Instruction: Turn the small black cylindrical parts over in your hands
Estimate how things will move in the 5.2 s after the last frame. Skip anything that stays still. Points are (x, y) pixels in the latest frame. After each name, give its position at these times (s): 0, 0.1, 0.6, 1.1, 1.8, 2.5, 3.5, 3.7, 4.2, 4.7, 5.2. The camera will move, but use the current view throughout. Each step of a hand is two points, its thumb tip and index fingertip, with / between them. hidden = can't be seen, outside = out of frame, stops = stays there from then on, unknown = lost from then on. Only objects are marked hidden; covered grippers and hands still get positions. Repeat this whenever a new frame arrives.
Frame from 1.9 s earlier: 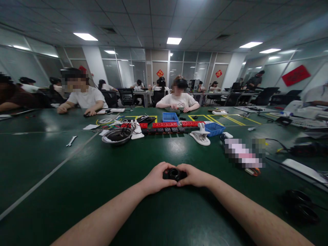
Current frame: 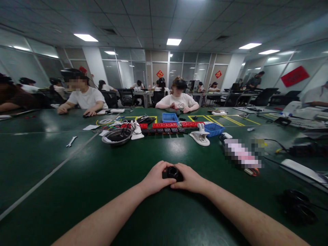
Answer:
right hand: (173, 188)/(172, 172) (176, 187)/(172, 175) (179, 184)/(175, 179) (172, 182)/(177, 174) (176, 186)/(173, 176) (172, 182)/(176, 175) (176, 186)/(174, 178) (176, 186)/(173, 177) (170, 182)/(175, 175) (176, 186)/(171, 175) (177, 185)/(173, 177)

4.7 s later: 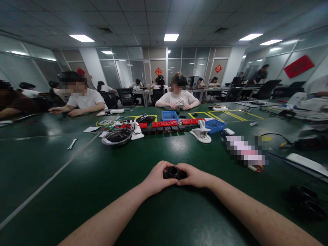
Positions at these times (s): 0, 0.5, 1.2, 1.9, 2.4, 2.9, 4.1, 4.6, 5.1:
left hand: (177, 182)/(175, 170) (176, 182)/(175, 170) (176, 175)/(171, 167) (176, 182)/(175, 170) (177, 180)/(174, 170) (176, 183)/(176, 171) (177, 179)/(173, 169) (175, 183)/(176, 170) (176, 184)/(176, 171)
right hand: (178, 185)/(172, 175) (178, 185)/(174, 176) (172, 176)/(176, 171) (178, 186)/(173, 177) (173, 184)/(177, 175) (178, 186)/(175, 178) (171, 186)/(173, 171) (178, 185)/(174, 177) (178, 184)/(176, 177)

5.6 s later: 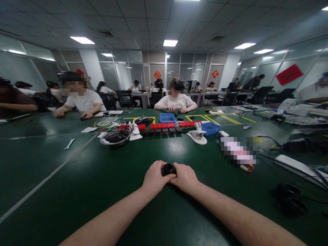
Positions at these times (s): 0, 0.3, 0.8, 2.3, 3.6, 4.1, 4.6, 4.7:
left hand: (174, 175)/(168, 168) (173, 181)/(173, 170) (173, 182)/(172, 169) (174, 184)/(174, 171) (173, 184)/(173, 171) (173, 177)/(168, 168) (172, 181)/(173, 170) (172, 181)/(173, 169)
right hand: (169, 177)/(174, 172) (173, 185)/(170, 175) (174, 183)/(172, 177) (174, 187)/(172, 179) (175, 185)/(172, 179) (170, 178)/(174, 173) (173, 184)/(170, 175) (175, 183)/(171, 176)

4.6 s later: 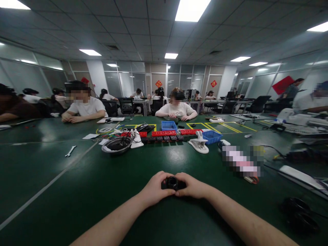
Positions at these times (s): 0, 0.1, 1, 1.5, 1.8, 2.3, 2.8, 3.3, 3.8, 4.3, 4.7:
right hand: (176, 196)/(172, 186) (177, 195)/(174, 186) (176, 198)/(177, 187) (171, 199)/(172, 182) (177, 197)/(175, 188) (177, 196)/(174, 187) (173, 189)/(177, 183) (176, 193)/(171, 183) (177, 191)/(172, 184) (173, 194)/(177, 184) (171, 195)/(171, 179)

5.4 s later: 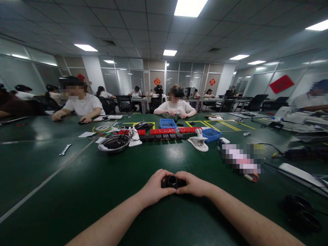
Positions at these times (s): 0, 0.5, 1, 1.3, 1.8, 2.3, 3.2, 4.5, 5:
right hand: (177, 194)/(173, 185) (176, 196)/(176, 185) (170, 198)/(171, 181) (178, 198)/(173, 187) (179, 196)/(175, 189) (172, 195)/(176, 184) (178, 197)/(175, 188) (174, 195)/(172, 182) (175, 193)/(172, 184)

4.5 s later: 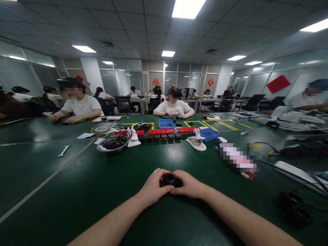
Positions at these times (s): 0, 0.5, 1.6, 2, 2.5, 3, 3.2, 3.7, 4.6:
left hand: (172, 187)/(172, 176) (173, 188)/(172, 176) (175, 193)/(173, 180) (176, 193)/(173, 180) (175, 192)/(172, 180) (173, 188)/(171, 178) (174, 192)/(171, 179) (174, 191)/(172, 179) (173, 182)/(168, 175)
right hand: (172, 193)/(170, 181) (173, 191)/(170, 182) (174, 197)/(172, 186) (175, 196)/(173, 187) (172, 197)/(174, 185) (170, 196)/(168, 180) (173, 195)/(170, 184) (175, 193)/(172, 186) (170, 184)/(174, 179)

